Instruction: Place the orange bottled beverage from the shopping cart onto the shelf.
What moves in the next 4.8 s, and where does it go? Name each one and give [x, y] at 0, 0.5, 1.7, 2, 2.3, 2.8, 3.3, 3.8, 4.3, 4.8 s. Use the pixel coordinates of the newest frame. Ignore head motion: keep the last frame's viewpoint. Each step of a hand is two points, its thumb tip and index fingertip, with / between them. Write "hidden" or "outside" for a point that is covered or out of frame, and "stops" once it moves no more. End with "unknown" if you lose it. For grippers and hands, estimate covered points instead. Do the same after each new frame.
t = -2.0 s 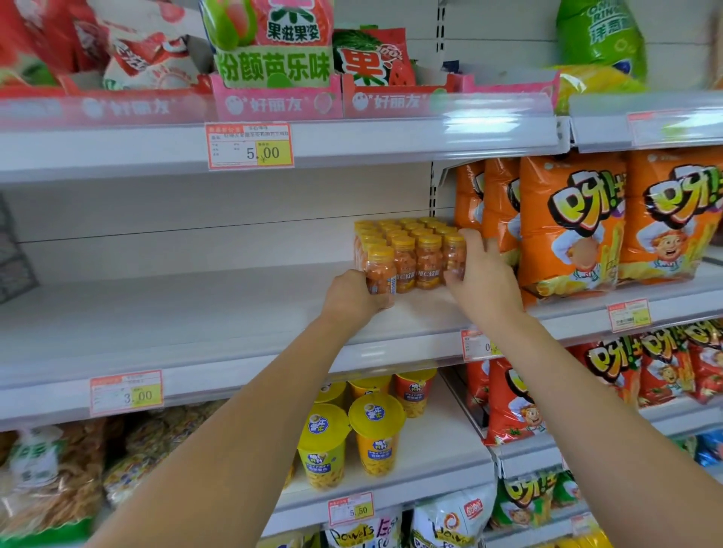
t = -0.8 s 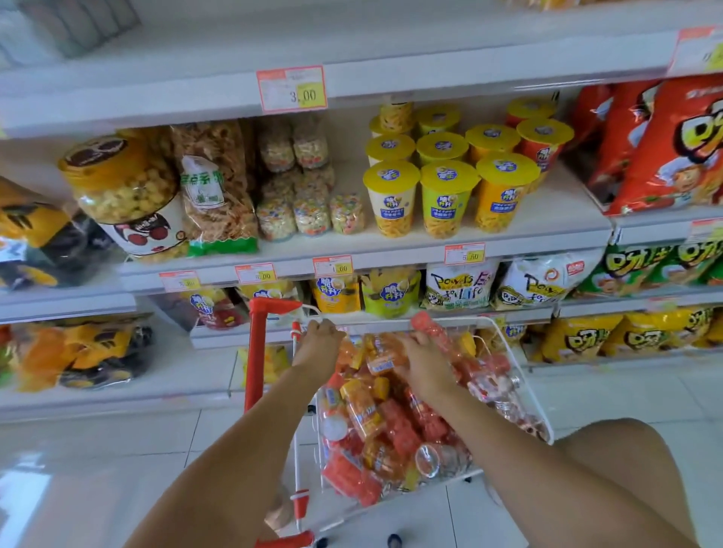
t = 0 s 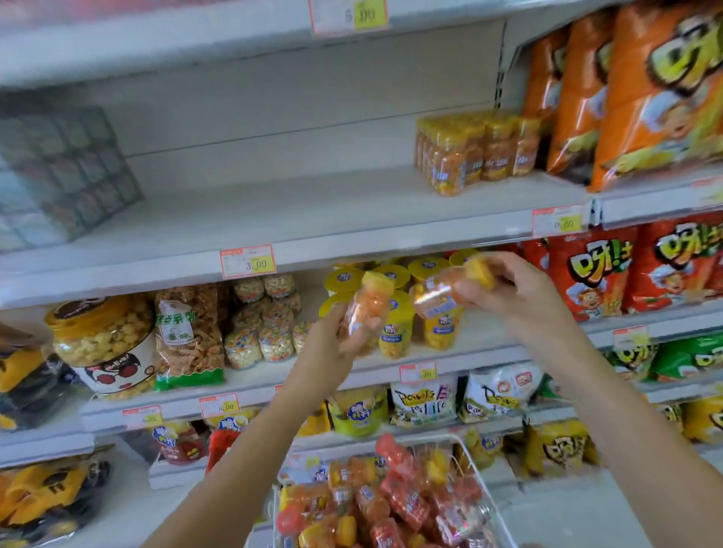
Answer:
orange bottle with yellow cap: [367, 306] [494, 145] [486, 159] stops
orange bottle with yellow cap: [450, 289] [537, 149] [516, 154] [511, 152] [514, 151] [512, 159] stops
left hand: [380, 317]/[373, 327] [511, 156]/[489, 153] [484, 174]/[443, 182] [467, 181]/[447, 187] [467, 182]/[444, 188] [412, 297]/[395, 328] [366, 248]/[354, 211] [362, 248]/[354, 208] [364, 249]/[356, 208] [347, 298]/[343, 319]
right hand: [454, 285]/[462, 265] [533, 147]/[531, 109] [482, 183]/[532, 142] [478, 180]/[526, 136] [487, 177]/[527, 136] [465, 299]/[485, 300] [450, 146]/[460, 117] [439, 146]/[449, 131] [445, 158]/[447, 131] [378, 227]/[398, 228]

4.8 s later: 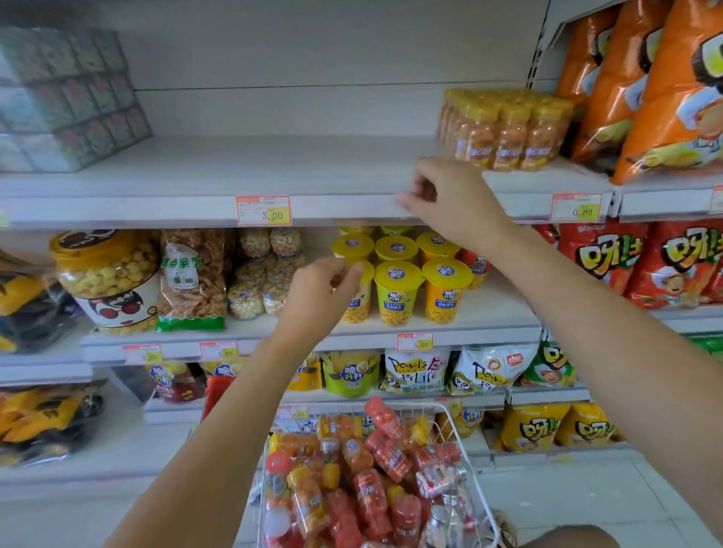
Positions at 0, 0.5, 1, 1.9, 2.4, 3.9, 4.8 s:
orange bottle with yellow cap: hidden [297, 447] [298, 436] [411, 193] [474, 145] [474, 154] [477, 150]
orange bottle with yellow cap: hidden [338, 429] [335, 437] [460, 195] [562, 161] [561, 145] hidden
left hand: [359, 263]/[352, 284] [274, 451]/[281, 426] [279, 444]/[281, 440] [419, 186]/[416, 160] [504, 111]/[473, 107] [499, 171]/[465, 175] [310, 476]/[309, 465]
right hand: [399, 195]/[419, 198] [349, 421]/[342, 401] [360, 438]/[345, 419] [457, 186]/[468, 154] [593, 125]/[572, 110] [551, 149]/[553, 122] [395, 439]/[404, 419]

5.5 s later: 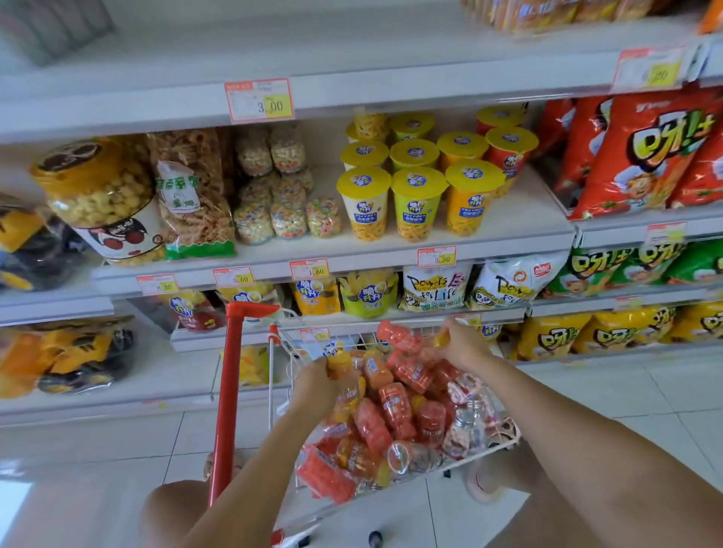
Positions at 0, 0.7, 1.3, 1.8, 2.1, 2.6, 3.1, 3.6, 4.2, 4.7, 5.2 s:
orange bottle with yellow cap: [529, 15] [529, 15] [529, 15] [529, 15] outside outside outside stops
orange bottle with yellow cap: [345, 395] outside outside outside outside outside outside stops
orange bottle with yellow cap: [434, 346] [657, 28] outside outside outside outside outside stops
orange bottle with yellow cap: hidden hidden hidden hidden hidden hidden hidden [341, 385] [322, 367] [335, 330] outside
orange bottle with yellow cap: hidden hidden hidden hidden hidden hidden hidden [380, 368] [351, 361] [386, 302] outside
left hand: [354, 371]/[334, 380] outside outside outside [580, 14]/outside [563, 3]/[514, 24] [535, 63]/[514, 100] [334, 388]/[329, 370] [328, 385]/[339, 367] [350, 338]/[331, 329] outside
right hand: [427, 351]/[441, 335] outside outside [639, 15]/outside [609, 12]/outside [584, 21]/outside [583, 69]/[613, 69] [411, 357]/[417, 343] [373, 369]/[376, 363] [382, 311]/[382, 279] outside

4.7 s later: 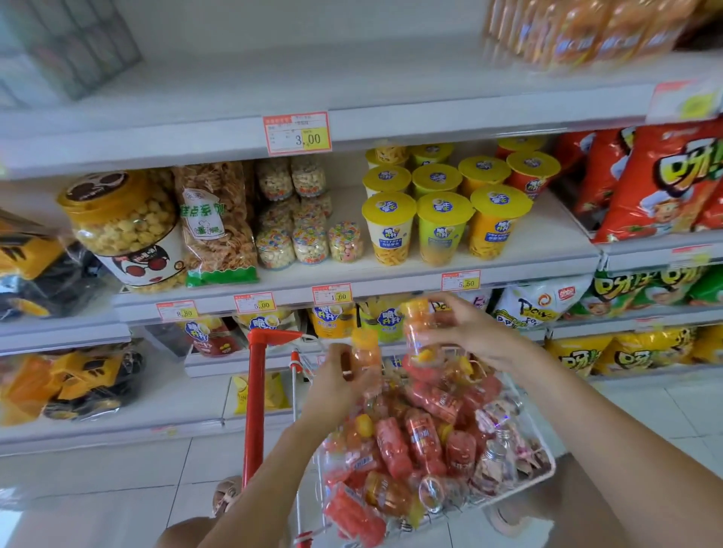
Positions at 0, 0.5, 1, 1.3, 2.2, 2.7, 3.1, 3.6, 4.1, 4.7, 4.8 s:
orange bottle with yellow cap: [366, 359] outside [430, 19] [452, 17] outside outside outside outside outside hidden hidden
orange bottle with yellow cap: [420, 331] outside [502, 18] [491, 26] [481, 13] [481, 10] [482, 9] outside stops
left hand: [380, 367]/[359, 356] outside/[417, 5] [462, 11]/[417, 13] [460, 46]/[434, 45] [459, 17]/[454, 19] [457, 40]/[451, 33] [489, 36]/[458, 36] [469, 3]/[451, 51] [394, 349]/[390, 353] [344, 440]/[351, 398] [342, 429]/[353, 405]
right hand: [416, 340]/[413, 306] [527, 29]/outside [517, 5]/outside outside outside outside outside outside [453, 339]/[459, 315] [435, 420]/[430, 403] [406, 425]/[414, 417]

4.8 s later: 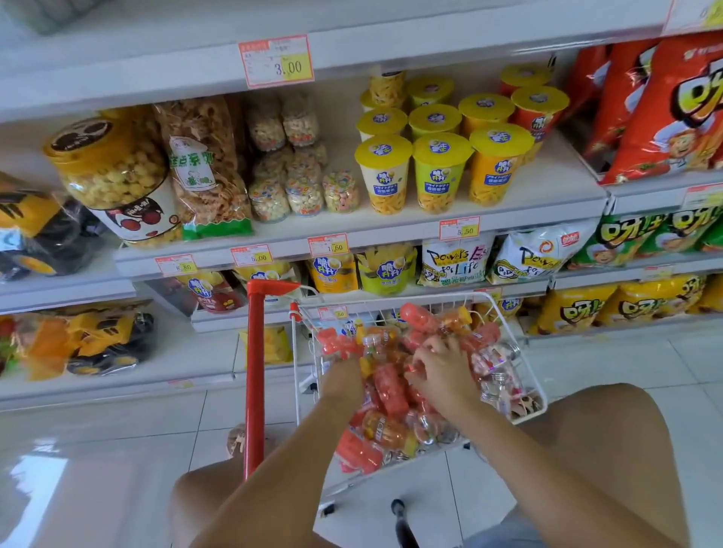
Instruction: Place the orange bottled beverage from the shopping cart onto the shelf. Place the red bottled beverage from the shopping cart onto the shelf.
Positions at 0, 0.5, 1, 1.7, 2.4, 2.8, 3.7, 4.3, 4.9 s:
orange bottle with yellow cap: hidden [358, 362] [364, 220] outside outside outside outside outside hidden
orange bottle with yellow cap: [389, 433] [382, 432] [421, 251] outside outside outside outside stops
red bottle with red cap: hidden hidden hidden hidden hidden hidden hidden [442, 352] [424, 347]
left hand: [342, 377]/[353, 355] [355, 365]/[354, 351] [359, 204]/[357, 210] outside outside outside outside [388, 332]/[387, 335] [398, 409]/[379, 405]
right hand: [403, 370]/[411, 363] [395, 448]/[406, 410] [417, 246]/[418, 223] outside outside outside outside [455, 298]/[460, 284] [436, 353]/[433, 334]

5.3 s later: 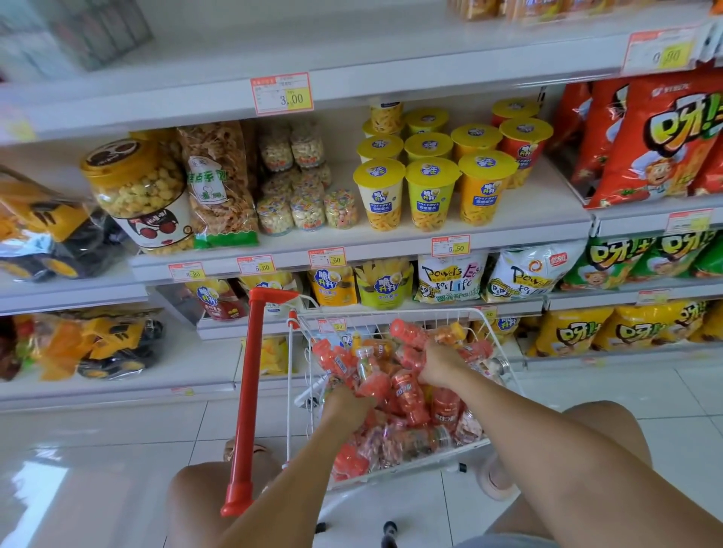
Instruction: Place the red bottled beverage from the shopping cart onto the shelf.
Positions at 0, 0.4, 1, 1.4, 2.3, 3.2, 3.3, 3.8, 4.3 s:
red bottle with red cap: [373, 388] [360, 306] outside outside outside outside outside outside outside
red bottle with red cap: [411, 359] [418, 294] outside outside outside outside outside outside outside
left hand: [373, 395]/[358, 401] [352, 296]/[345, 297] outside outside [384, 10]/[379, 14] outside outside/[368, 4] outside/[361, 7] [363, 28]/[353, 76]
right hand: [423, 375]/[426, 349] [394, 304]/[404, 298] outside outside [388, 26]/[395, 10] [396, 2]/outside outside outside outside

